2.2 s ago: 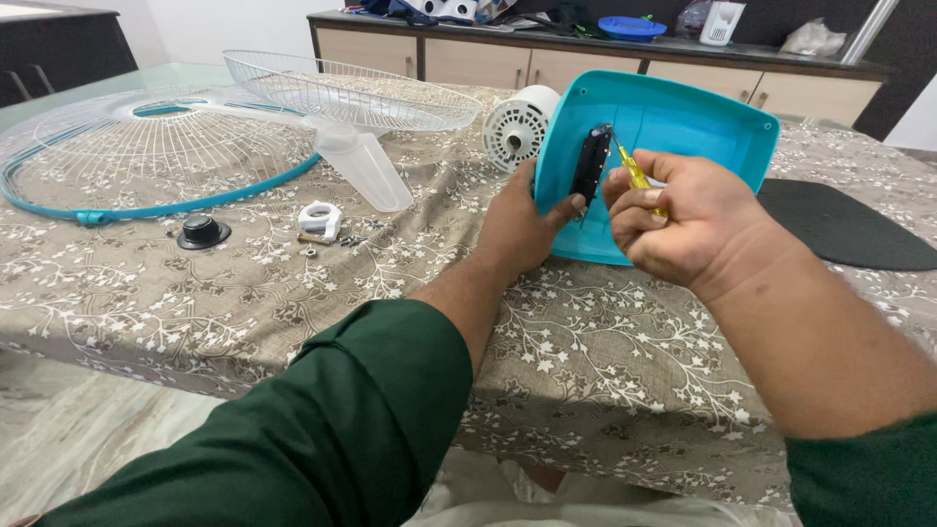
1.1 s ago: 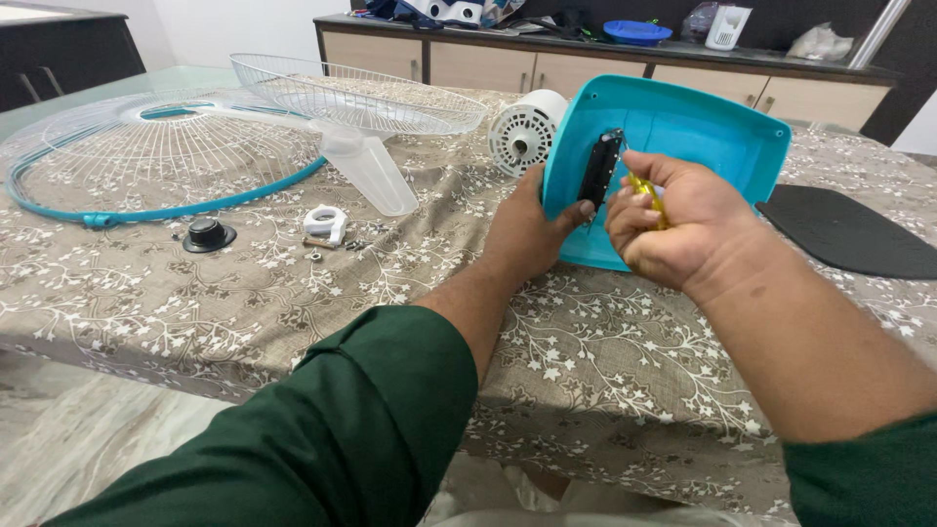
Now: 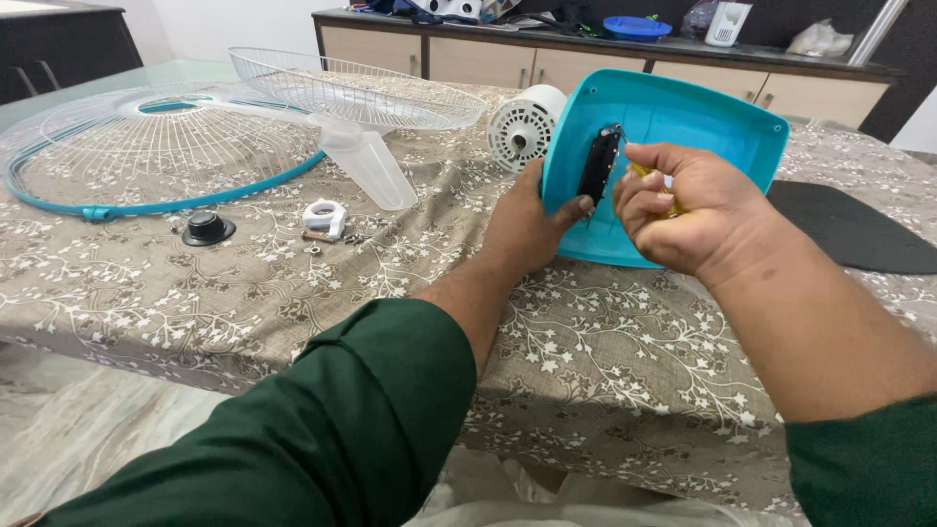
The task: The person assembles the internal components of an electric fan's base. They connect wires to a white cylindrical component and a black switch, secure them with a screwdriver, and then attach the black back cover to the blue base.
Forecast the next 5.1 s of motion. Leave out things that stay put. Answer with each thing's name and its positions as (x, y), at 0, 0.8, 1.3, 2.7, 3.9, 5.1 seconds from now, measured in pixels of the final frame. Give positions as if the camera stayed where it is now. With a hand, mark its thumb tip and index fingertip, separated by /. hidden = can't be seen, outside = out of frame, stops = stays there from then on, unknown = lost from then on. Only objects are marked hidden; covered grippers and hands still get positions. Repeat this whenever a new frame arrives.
blue fan base with white motor: (666, 142) (667, 151) (669, 147) (669, 150) (660, 165) (666, 162)
yellow screwdriver: (643, 173) (651, 181) (654, 180) (650, 179) (643, 184) (612, 262)
right hand: (640, 137)/(630, 168) (655, 152)/(630, 174) (655, 145)/(632, 166) (650, 144)/(621, 164) (654, 146)/(630, 169) (605, 254)/(599, 272)

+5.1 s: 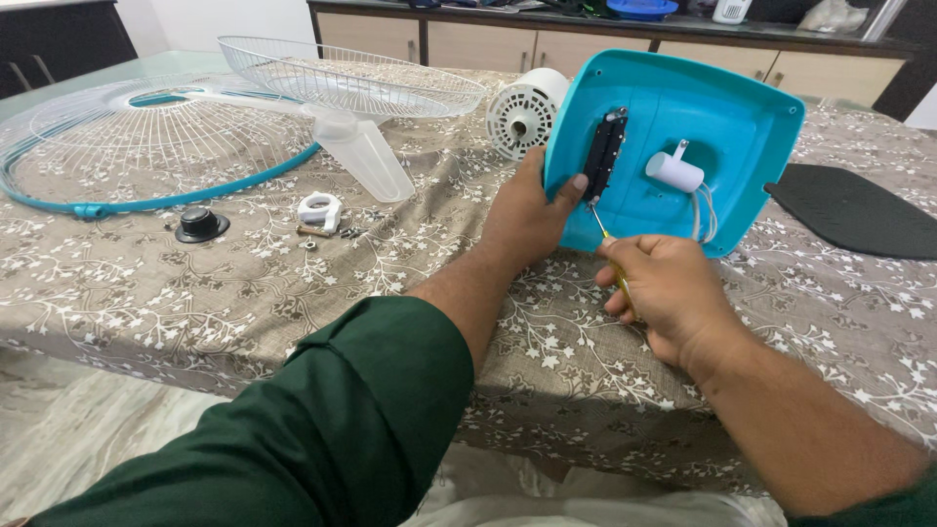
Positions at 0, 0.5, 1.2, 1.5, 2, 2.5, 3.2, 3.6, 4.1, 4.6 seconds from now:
blue fan base with white motor: (671, 146) (672, 148) (665, 143) (649, 147) stops
yellow screwdriver: (612, 252) (612, 248) (627, 252) (617, 269) (524, 246) (358, 180) (379, 191) stops
left hand: (581, 180)/(558, 160) (584, 188)/(561, 160) (556, 128)/(501, 108) (594, 224)/(597, 218) (485, 243)/(480, 252) (429, 211)/(401, 211) (413, 70)/(472, 91) (384, 138)/(453, 115) (388, 123)/(458, 99) (385, 127)/(460, 112)
right hand: (606, 243)/(600, 261) (619, 234)/(600, 247) (622, 217)/(605, 238) (602, 243)/(586, 254) (585, 254)/(576, 259) (786, 192)/(777, 202) (846, 144)/(735, 109) (810, 190)/(714, 157) (800, 162)/(712, 124) (835, 167)/(734, 171)

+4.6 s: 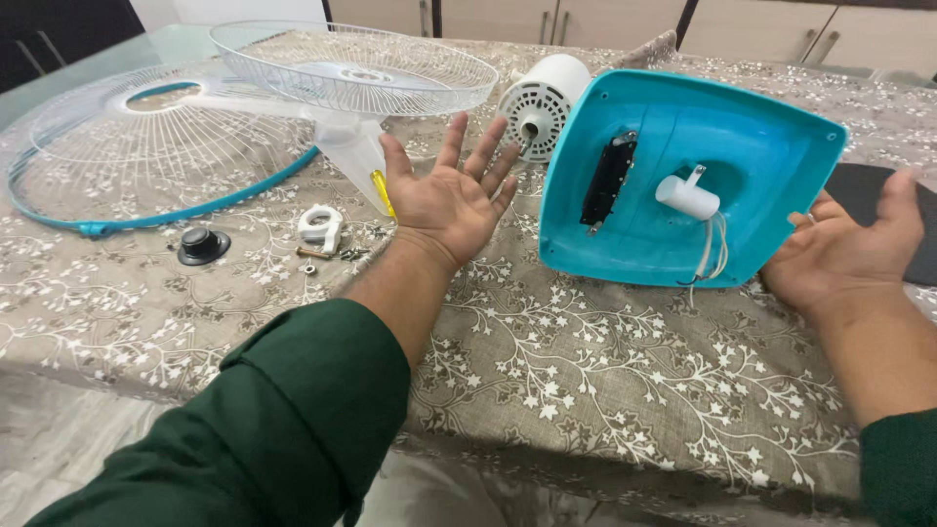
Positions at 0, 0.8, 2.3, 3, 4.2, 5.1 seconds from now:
blue fan base with white motor: (685, 170) (689, 177) (680, 144) stops
white cylindrical capacitor with wires: (687, 198) (687, 198) (687, 198) (687, 198) (687, 198) (678, 162)
left hand: (380, 134)/(468, 111) (546, 212)/(543, 256) (562, 233)/(558, 231) (200, 231)/(123, 195) (319, 247)/(296, 211) (613, 221)/(590, 189)
right hand: (925, 175)/(790, 173) (817, 208)/(788, 247) (580, 283)/(597, 286) (465, 324)/(489, 290) (746, 195)/(750, 216) (644, 189)/(638, 192)

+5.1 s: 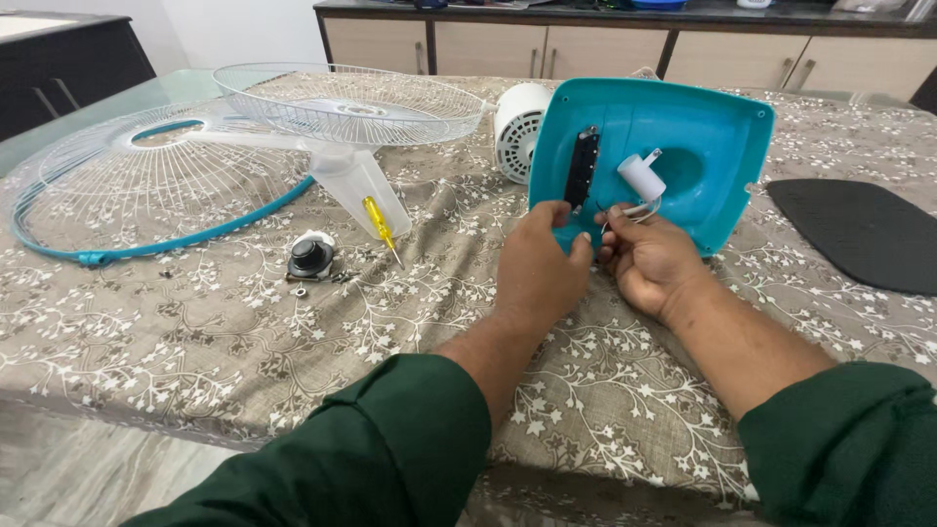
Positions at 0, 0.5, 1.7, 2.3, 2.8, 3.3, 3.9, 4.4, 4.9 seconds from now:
blue fan base with white motor: (651, 161) (651, 161) (648, 167) (617, 170) (620, 174) (620, 174) (620, 174) (620, 174) (631, 175)
white cylindrical capacitor with wires: (641, 179) (640, 182) (639, 183) (610, 184) (613, 186) (613, 187) (613, 190) (613, 192) (630, 193)
left hand: (584, 234)/(562, 205) (594, 249)/(595, 228) (592, 247)/(586, 232) (588, 230)/(571, 246) (578, 233)/(568, 257) (581, 229)/(576, 242) (570, 230)/(572, 232) (576, 230)/(570, 228) (525, 233)/(484, 197)
right hand: (616, 205)/(611, 209) (614, 206)/(611, 216) (616, 220)/(633, 212) (594, 231)/(607, 221) (596, 229)/(611, 220) (602, 223)/(633, 214) (585, 242)/(587, 205) (589, 234)/(588, 231) (603, 225)/(602, 226)

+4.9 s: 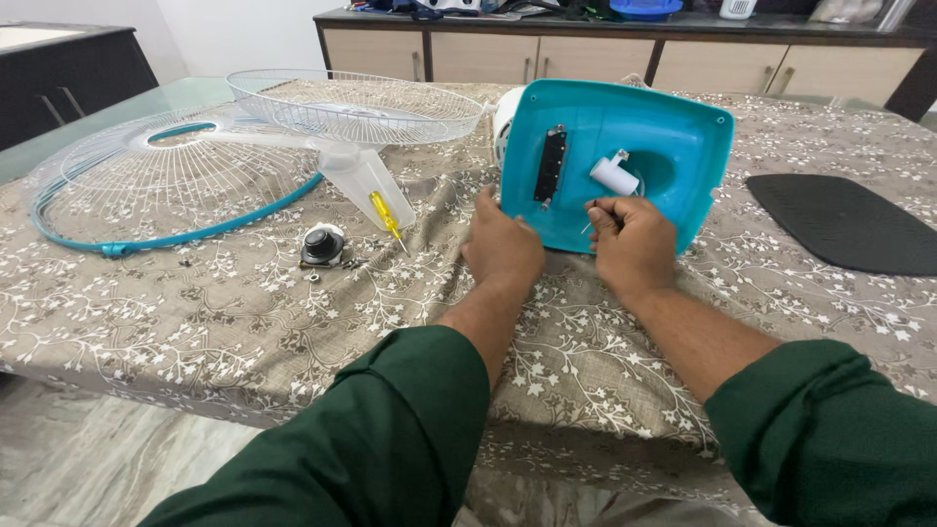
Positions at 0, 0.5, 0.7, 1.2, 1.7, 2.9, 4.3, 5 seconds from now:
blue fan base with white motor: (616, 164) (644, 172) stops
white cylindrical capacitor with wires: (615, 177) (632, 181) stops
left hand: (523, 218)/(485, 185) (544, 225)/(520, 201) (545, 225)/(521, 202) (544, 223)/(519, 198) (544, 224)/(521, 198) (544, 222)/(526, 195) stops
right hand: (592, 209)/(591, 210) (598, 208)/(604, 204) (601, 210)/(599, 197) (598, 207)/(601, 202) (596, 206)/(595, 206) (591, 210)/(606, 199) (591, 205)/(594, 188) (584, 209)/(586, 198)

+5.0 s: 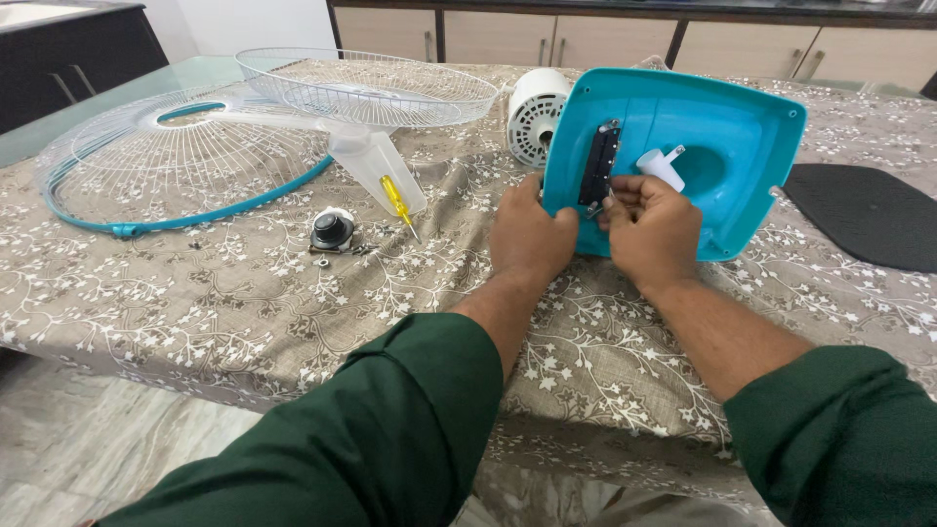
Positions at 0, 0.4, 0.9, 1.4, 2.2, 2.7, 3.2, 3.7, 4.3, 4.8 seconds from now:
black vented back cover: (867, 214) (867, 214) (867, 214) (867, 214) (867, 214) (867, 214) (887, 219) (857, 202) (935, 135) (761, 112)
left hand: (565, 211)/(545, 178) (564, 214)/(542, 184) (564, 214)/(542, 183) (564, 208)/(536, 176) (613, 205)/(606, 146) (882, 311)/(858, 268) (881, 228)/(869, 234) (854, 219)/(849, 222) (828, 226)/(832, 209) (753, 269)/(736, 231)
right hand: (608, 198)/(609, 187) (612, 187)/(606, 187) (609, 187)/(608, 189) (632, 186)/(632, 169) (842, 241)/(887, 212) (911, 238)/(930, 242) (910, 245)/outside outside outside (855, 203)/(806, 175)

